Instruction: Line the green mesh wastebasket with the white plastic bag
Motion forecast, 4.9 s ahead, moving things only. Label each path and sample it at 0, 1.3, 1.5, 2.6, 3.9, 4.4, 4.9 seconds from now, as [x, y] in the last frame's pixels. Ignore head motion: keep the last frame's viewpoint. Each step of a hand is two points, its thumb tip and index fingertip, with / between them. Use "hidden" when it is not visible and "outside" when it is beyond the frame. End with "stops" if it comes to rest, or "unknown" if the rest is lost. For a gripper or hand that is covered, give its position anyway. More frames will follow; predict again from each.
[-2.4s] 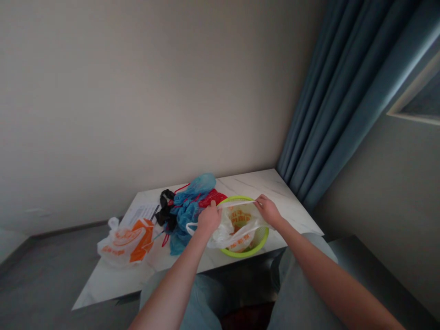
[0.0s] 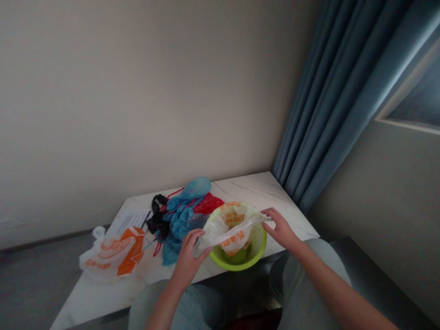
left hand: [208, 246]/[205, 234] [206, 260]/[204, 253] [206, 262]/[207, 258] [212, 258]/[210, 246] [200, 252]/[200, 250] [202, 247]/[209, 253] unknown
right hand: [264, 223]/[261, 215] [263, 248]/[263, 251] [262, 254]/[259, 255] [265, 254]/[263, 256] [271, 242]/[269, 241] [267, 236]/[263, 242] [266, 238]/[262, 241]

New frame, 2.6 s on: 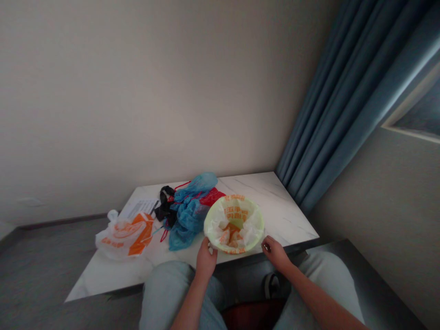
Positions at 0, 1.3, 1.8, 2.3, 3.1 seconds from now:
left hand: [215, 247]/[214, 236] [204, 241]/[204, 239] [207, 236]/[213, 242] unknown
right hand: [265, 247]/[263, 249] [272, 237]/[270, 236] [268, 231]/[263, 236] [267, 233]/[262, 235] [266, 235]/[265, 238]

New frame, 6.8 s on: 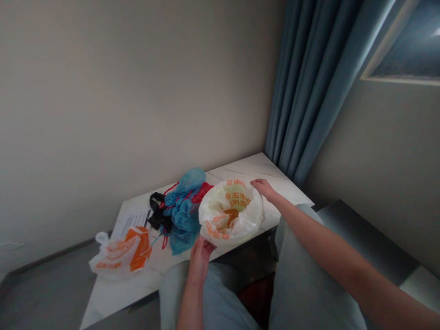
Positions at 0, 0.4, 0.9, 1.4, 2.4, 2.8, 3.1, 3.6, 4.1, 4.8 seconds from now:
left hand: [203, 235]/[207, 233] [197, 216]/[209, 220] [205, 211]/[202, 210] [199, 215]/[203, 214] [206, 204]/[206, 205] [203, 202]/[204, 205] [202, 201]/[203, 202] [197, 199]/[198, 197] [198, 211]/[191, 208] [209, 242]/[206, 234]
right hand: [251, 182]/[251, 186] [245, 184]/[249, 189] [245, 189]/[241, 183] [249, 184]/[242, 183] [238, 196]/[242, 193] [240, 191]/[241, 193] [240, 186]/[244, 190] [239, 181]/[243, 188] [250, 204]/[250, 208] [263, 215]/[266, 215]

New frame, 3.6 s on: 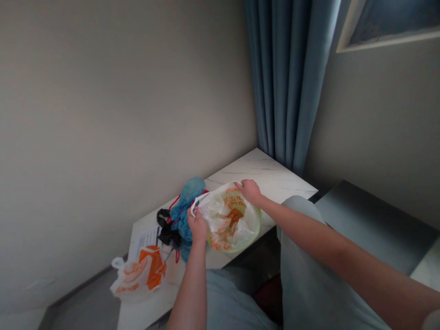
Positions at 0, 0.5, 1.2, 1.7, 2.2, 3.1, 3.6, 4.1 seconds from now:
left hand: [196, 209]/[197, 207] [200, 221]/[193, 219] [215, 251]/[212, 242] [213, 254]/[214, 253] [218, 254]/[221, 250] [204, 254]/[205, 265] [199, 254]/[203, 253] [199, 246]/[193, 239]
right hand: [234, 183]/[241, 189] [250, 204]/[251, 208] [263, 214]/[267, 213] [256, 210]/[265, 210] unknown

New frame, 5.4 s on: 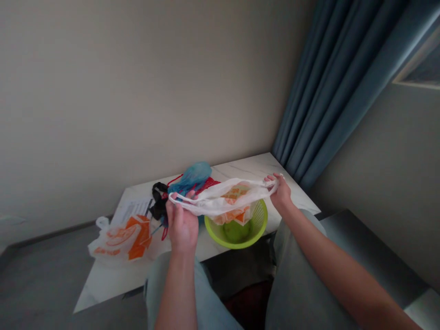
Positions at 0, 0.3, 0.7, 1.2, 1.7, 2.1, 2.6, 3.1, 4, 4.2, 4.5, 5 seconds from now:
white plastic bag with orange print: [228, 201] [237, 211] [247, 223] [246, 226] [244, 228] [244, 227] [244, 226] [241, 225] stops
left hand: [179, 203]/[177, 194] [202, 205]/[202, 200] [240, 209]/[240, 205] [243, 208]/[247, 206] [237, 205]/[239, 204] [238, 206]/[234, 196] [240, 208]/[238, 208] [234, 206]/[235, 202] [236, 207]/[238, 203] [235, 206]/[237, 204] [233, 207]/[235, 206] [231, 205]/[234, 203]
right hand: [279, 173]/[275, 175] [273, 175]/[270, 182] [246, 195]/[246, 201] [240, 205]/[238, 208] [236, 205]/[237, 212] [238, 201]/[241, 211] [240, 199]/[237, 194] [237, 206]/[237, 196] [242, 203]/[237, 208] [242, 202]/[236, 205] [238, 207]/[234, 203] [237, 206]/[232, 204]

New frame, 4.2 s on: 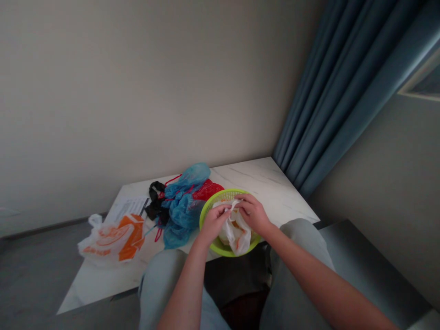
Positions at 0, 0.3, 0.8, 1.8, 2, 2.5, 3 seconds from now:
white plastic bag with orange print: [236, 229] [235, 230] [235, 231] [235, 224] [235, 222] [233, 216] [232, 214]
left hand: [232, 212]/[235, 209] [230, 212]/[232, 211] [228, 210]/[232, 208] [221, 204]/[226, 203] [220, 203]/[224, 201] [213, 201]/[217, 200] [205, 199]/[207, 198]
right hand: [240, 208]/[234, 210] [236, 212]/[232, 208] [235, 211]/[230, 209] [238, 208]/[237, 211] [241, 208]/[240, 210] [247, 201]/[245, 207] [250, 196]/[247, 200]

